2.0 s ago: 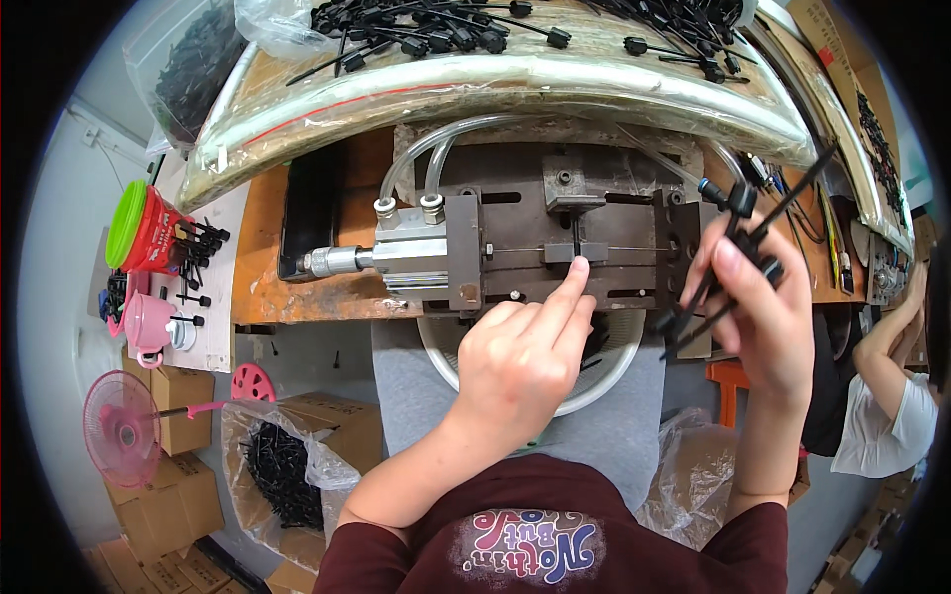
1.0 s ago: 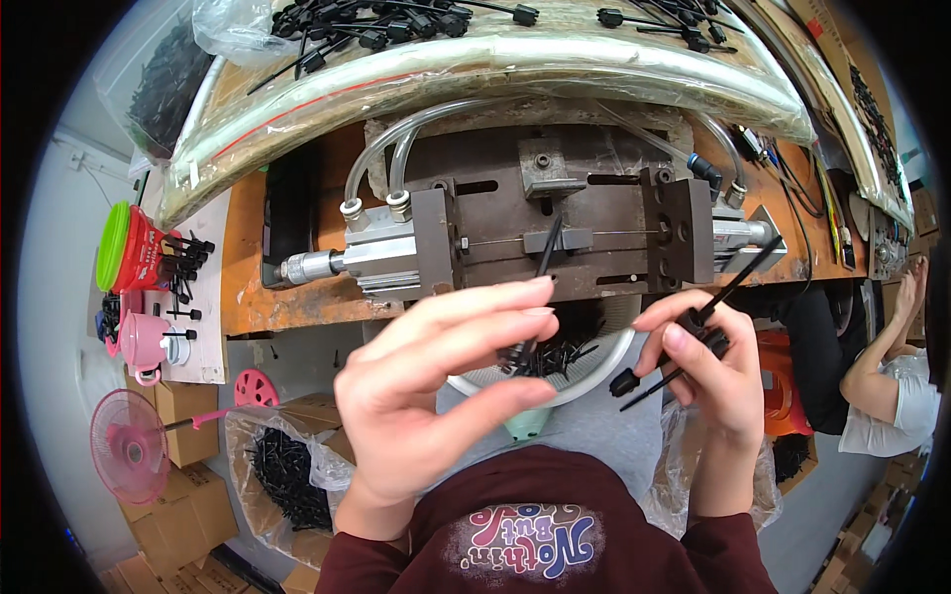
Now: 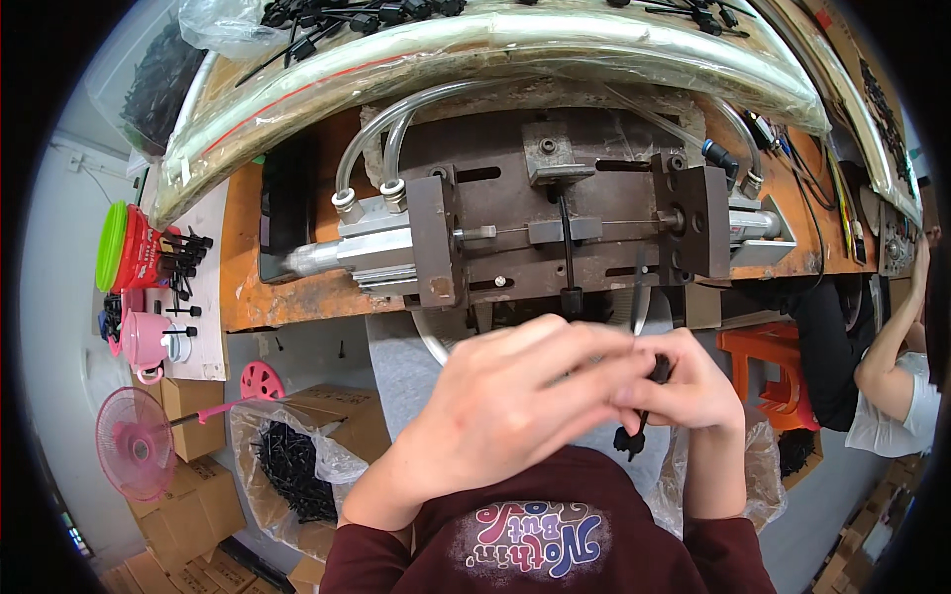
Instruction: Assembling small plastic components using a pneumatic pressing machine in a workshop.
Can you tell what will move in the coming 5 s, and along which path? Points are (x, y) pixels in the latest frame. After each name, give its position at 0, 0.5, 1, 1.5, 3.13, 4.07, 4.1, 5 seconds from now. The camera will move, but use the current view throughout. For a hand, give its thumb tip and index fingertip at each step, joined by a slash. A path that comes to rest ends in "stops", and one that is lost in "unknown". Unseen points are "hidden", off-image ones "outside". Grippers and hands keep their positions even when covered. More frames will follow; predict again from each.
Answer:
bunch of black plastic stems: (645, 394) (656, 363) (669, 366) (660, 369) hidden hidden hidden hidden
black plastic stem with cap: hidden hidden hidden hidden (570, 241) (572, 308) (572, 308) hidden
black plastic stem with cap: hidden hidden hidden hidden (669, 327) (641, 341) (639, 341) (645, 367)
left hand: (605, 396)/(626, 350) (558, 337)/(570, 304) (566, 321)/(571, 290) (612, 440)/(620, 377) (566, 331)/(572, 306) (594, 424)/(620, 398) (596, 421)/(620, 395) (583, 462)/(595, 442)
right hand: (606, 396)/(594, 391) (633, 377)/(633, 363) (668, 376)/(668, 347) (627, 371)/(636, 354) (659, 337)/(651, 295) (626, 349)/(636, 343) (630, 344)/(633, 337) (676, 316)/(646, 322)

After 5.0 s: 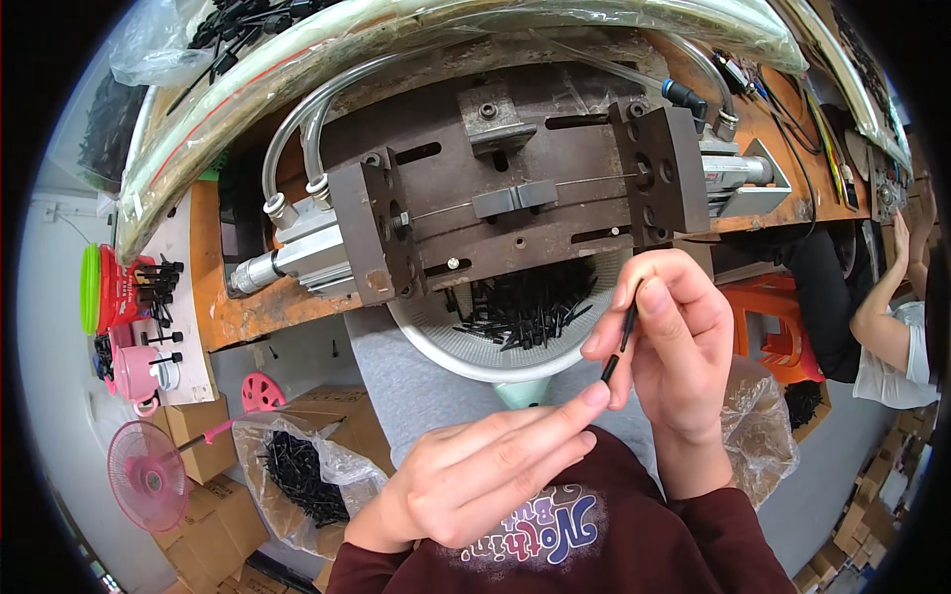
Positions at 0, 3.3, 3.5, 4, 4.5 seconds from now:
black plastic stem with cap: (621, 342) (516, 195) (518, 185) hidden hidden
left hand: (567, 448)/(575, 428) (537, 294)/(530, 267) (540, 293)/(535, 270) (572, 422)/(573, 398) (565, 409)/(568, 334)

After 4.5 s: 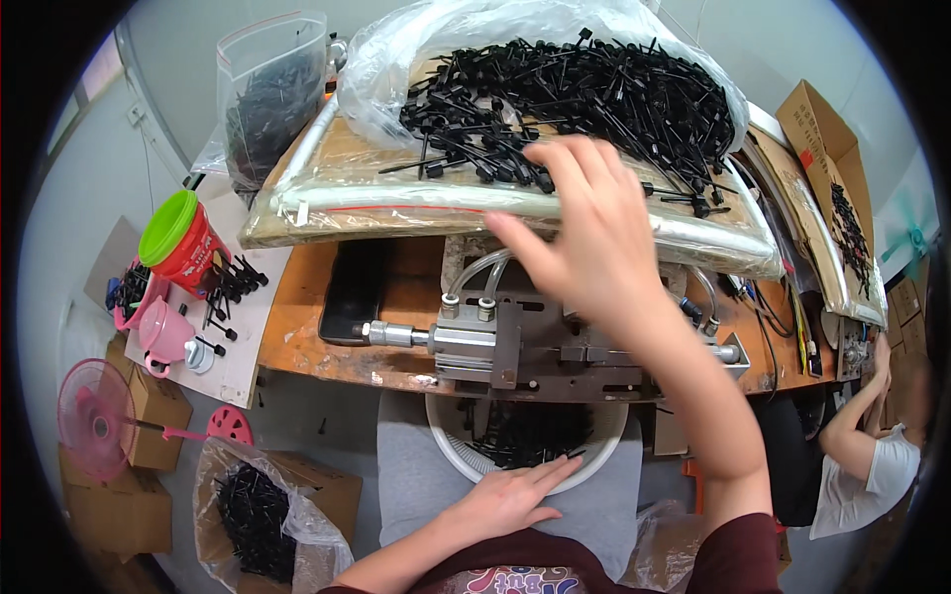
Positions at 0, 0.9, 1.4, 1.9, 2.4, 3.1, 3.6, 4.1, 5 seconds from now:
bunch of black plastic stems: hidden hidden (600, 174) (590, 174) (592, 166) (653, 128) (695, 222) (699, 362) (674, 412)
black plastic stem with cap: hidden hidden hidden hidden hidden hidden hidden (593, 428) (586, 351)
left hand: (560, 515)/(577, 456) (546, 523)/(560, 481) (542, 523)/(554, 483) (540, 521)/(554, 486) (541, 522)/(553, 486) (546, 525)/(558, 487) (567, 397)/(540, 297) (562, 483)/(574, 427) (577, 414)/(583, 393)
right hand: (504, 215)/(537, 154) (603, 186)/(613, 156) (591, 188)/(587, 149) (580, 187)/(563, 159) (584, 168)/(588, 147) (649, 108)/(655, 114) (752, 203)/(720, 201) (745, 358)/(716, 342) (708, 400)/(696, 392)

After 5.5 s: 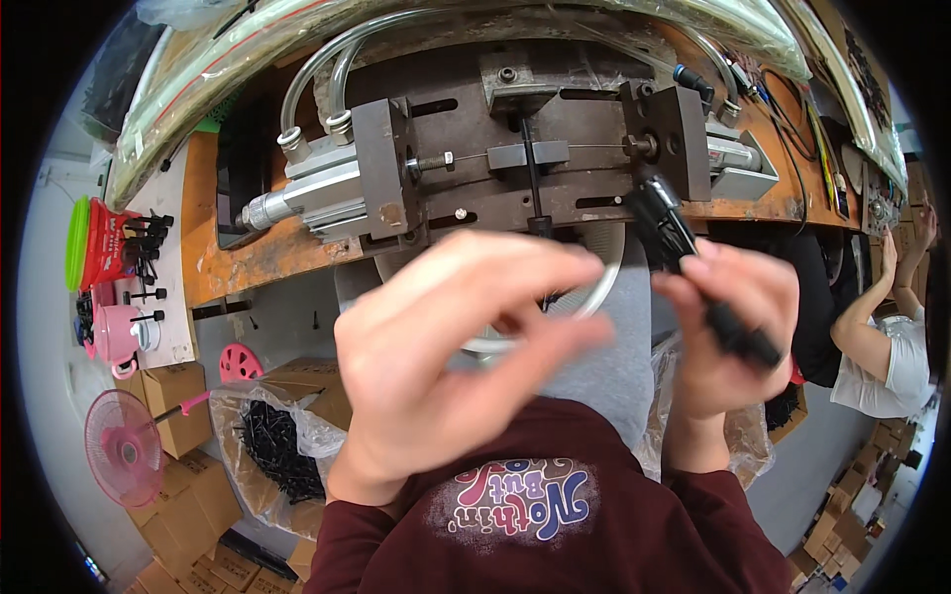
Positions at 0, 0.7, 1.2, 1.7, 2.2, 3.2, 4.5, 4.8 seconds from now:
bunch of black plastic stems: (695, 267) (709, 217) (737, 219) (684, 267) (612, 305) (437, 276) (440, 254) (434, 248)
black plastic stem with cap: hidden (595, 301) (531, 160) (530, 153) hidden hidden hidden hidden
black plastic stem with cap: hidden hidden hidden hidden (696, 249) (536, 174) hidden hidden
left hand: (587, 336)/(578, 262) (558, 358)/(585, 328) (536, 262)/(537, 230) (539, 253)/(540, 216) (593, 321)/(602, 283) (392, 276)/(467, 238) (437, 271)/(480, 287) (420, 260)/(473, 292)
right hand: (661, 290)/(687, 256) (713, 243)/(742, 216) (789, 258)/(787, 221) (723, 258)/(714, 241) (649, 278)/(646, 255) (542, 267)/(538, 228) (553, 272)/(549, 238) (558, 254)/(549, 222)

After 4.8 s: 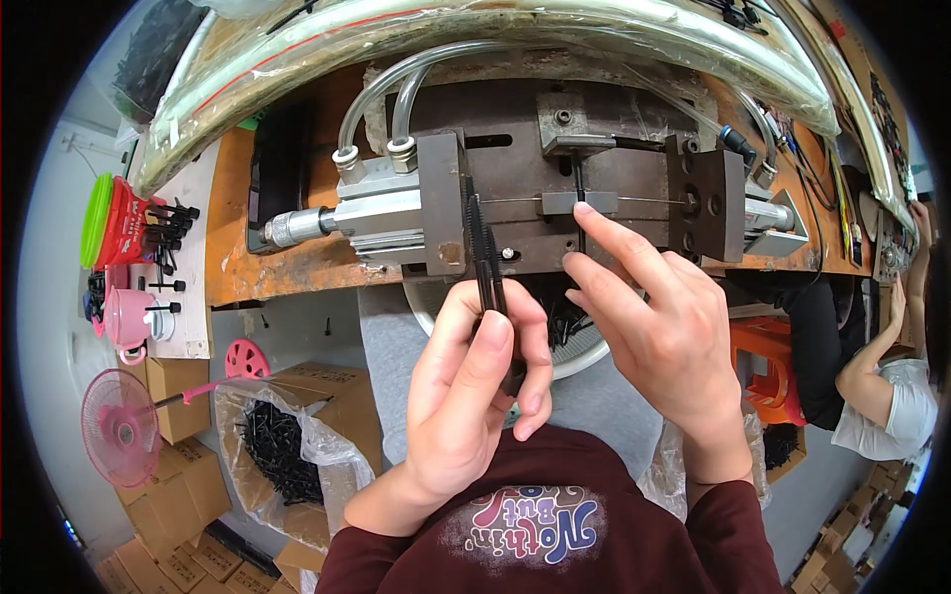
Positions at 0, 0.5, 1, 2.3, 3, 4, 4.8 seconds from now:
bunch of black plastic stems: (492, 290) (461, 324) (457, 316) hidden hidden hidden hidden
black plastic stem with cap: hidden hidden hidden (448, 331) (529, 262) (582, 195) hidden
bunch of black plastic stems: hidden hidden hidden hidden outside outside (604, 25)
left hand: (480, 301)/(523, 334) (469, 307)/(517, 347) (497, 322)/(530, 286) (523, 372)/(526, 290) (553, 364)/(542, 313) (577, 296)/(579, 271) (604, 203)/(602, 105)
right hand: (595, 297)/(592, 267) (587, 404)/(587, 377) (615, 308)/(614, 284) (607, 308)/(599, 273) outside outside (617, 39)/outside

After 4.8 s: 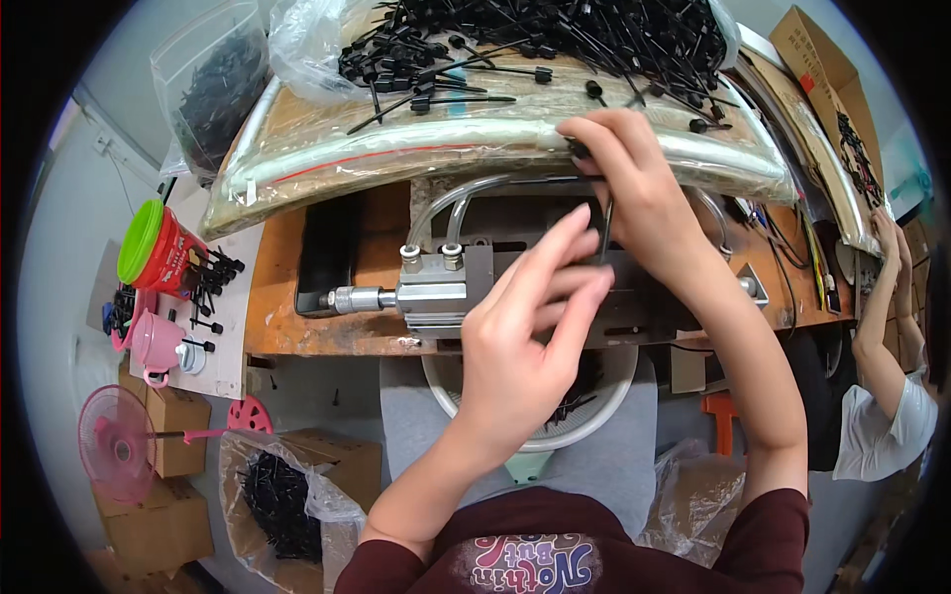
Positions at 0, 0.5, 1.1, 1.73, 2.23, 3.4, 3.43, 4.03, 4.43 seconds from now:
bunch of black plastic stems: (591, 160) (747, 242) (727, 391) (718, 390) (727, 400) (669, 384) (670, 384) (671, 399) (680, 398)
black plastic stem with cap: hidden hidden hidden (584, 408) (572, 293) hidden hidden hidden hidden
left hand: (587, 295)/(586, 227) (519, 391)/(529, 376) (532, 401)/(535, 398) (585, 453)/(578, 427) (571, 366)/(574, 341) (566, 374)/(577, 346) (568, 372)/(578, 345) (614, 431)/(622, 409) (573, 389)/(582, 360)
right hand: (600, 168)/(571, 126) (747, 195)/(727, 152) (755, 366)/(724, 342) (759, 367)/(726, 344) (762, 390)/(745, 357) (653, 374)/(632, 395) (653, 374)/(627, 397) (661, 371)/(601, 376) (678, 361)/(632, 397)

